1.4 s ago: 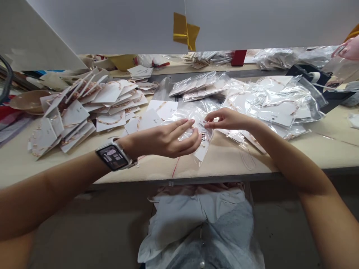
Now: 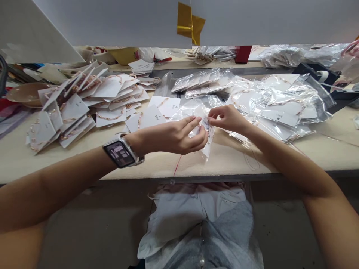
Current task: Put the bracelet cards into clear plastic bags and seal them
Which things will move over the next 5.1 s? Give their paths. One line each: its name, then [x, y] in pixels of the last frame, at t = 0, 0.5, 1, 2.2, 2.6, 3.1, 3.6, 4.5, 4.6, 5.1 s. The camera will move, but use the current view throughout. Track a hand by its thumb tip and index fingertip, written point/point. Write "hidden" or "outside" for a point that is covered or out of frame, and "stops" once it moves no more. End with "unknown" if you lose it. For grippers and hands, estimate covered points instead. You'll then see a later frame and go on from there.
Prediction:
bracelet card in clear plastic bag: [204, 133] [203, 130] [179, 49] outside outside [206, 88] [207, 160] [207, 158] [206, 158] [206, 154]
left hand: [193, 129]/[203, 136] [191, 127]/[203, 136] [165, 58]/[166, 55] outside outside [187, 86]/[192, 90] [204, 146]/[196, 132] [189, 127]/[187, 126] [191, 127]/[191, 124] [195, 114]/[197, 107]
right hand: [208, 120]/[210, 124] [211, 114]/[213, 120] [240, 86]/[233, 95] [238, 89]/[233, 97] [233, 80]/[224, 88] [253, 77]/[244, 84] [227, 98]/[224, 106] [207, 112]/[210, 115] [208, 112]/[210, 115] [214, 78]/[218, 86]

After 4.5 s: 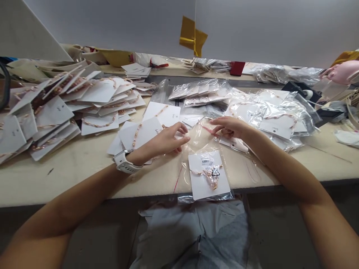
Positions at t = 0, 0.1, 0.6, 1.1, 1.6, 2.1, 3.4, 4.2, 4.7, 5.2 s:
bracelet card in clear plastic bag: [208, 170] [208, 170] [212, 168] [229, 170] [211, 212] [209, 160] [205, 158] [203, 161] [208, 162] [214, 167]
left hand: [191, 138]/[187, 137] [193, 138]/[191, 135] [201, 127]/[200, 118] [220, 120]/[204, 131] [224, 102]/[212, 109] [199, 114]/[196, 116] [192, 110]/[202, 105] [180, 96]/[194, 95] [166, 46]/[195, 49] [188, 88]/[199, 91]
right hand: [208, 122]/[210, 125] [209, 122]/[210, 125] [225, 96]/[226, 102] unknown

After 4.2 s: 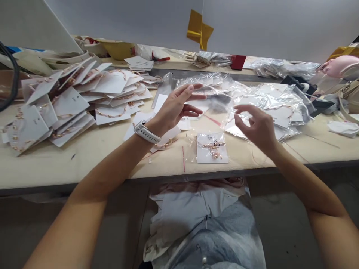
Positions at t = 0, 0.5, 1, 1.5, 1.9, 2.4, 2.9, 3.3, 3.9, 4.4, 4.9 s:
bracelet card in clear plastic bag: [211, 145] [218, 142] [221, 150] [217, 150] [217, 150] [218, 151] [218, 149] [218, 149] [218, 150] [220, 150] [220, 148]
left hand: [192, 85]/[203, 85] [195, 38]/[214, 41] [202, 77]/[210, 80] [201, 89]/[207, 90] [203, 95]/[213, 97] [202, 146]/[214, 143] [197, 146]/[213, 153] [194, 154]/[211, 154] [189, 174]/[209, 156] [209, 164]/[223, 147] [209, 165]/[221, 149]
right hand: [234, 116]/[230, 110] [222, 128]/[220, 130] [224, 136]/[222, 138] [231, 99]/[222, 106] [239, 99]/[233, 97] [243, 157]/[234, 158] [245, 164]/[233, 163] [244, 165]/[232, 164] [242, 167]/[232, 166] [236, 137]/[230, 127] [233, 128]/[229, 125]

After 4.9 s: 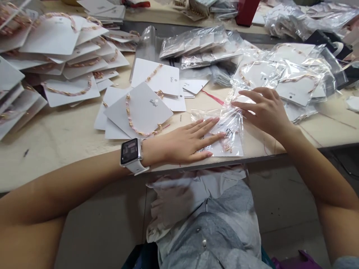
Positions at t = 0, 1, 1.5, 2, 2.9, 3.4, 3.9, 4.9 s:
left hand: [210, 154]/[224, 135] [215, 186]/[218, 182] [204, 184]/[207, 183] [249, 184]/[244, 177] [251, 174]/[247, 184] unknown
right hand: [239, 108]/[233, 105] [226, 199]/[217, 187] [221, 199]/[212, 189] [351, 151]/[356, 125] unknown

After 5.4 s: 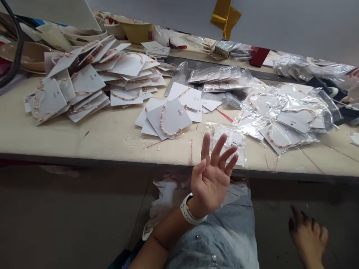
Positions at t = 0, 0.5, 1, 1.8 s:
bracelet card in clear plastic bag: [227, 145] [227, 145] [230, 146] [330, 61]
left hand: [205, 156]/[205, 132] [220, 141]/[232, 122] [232, 137]/[218, 129] [197, 102]/[197, 79]

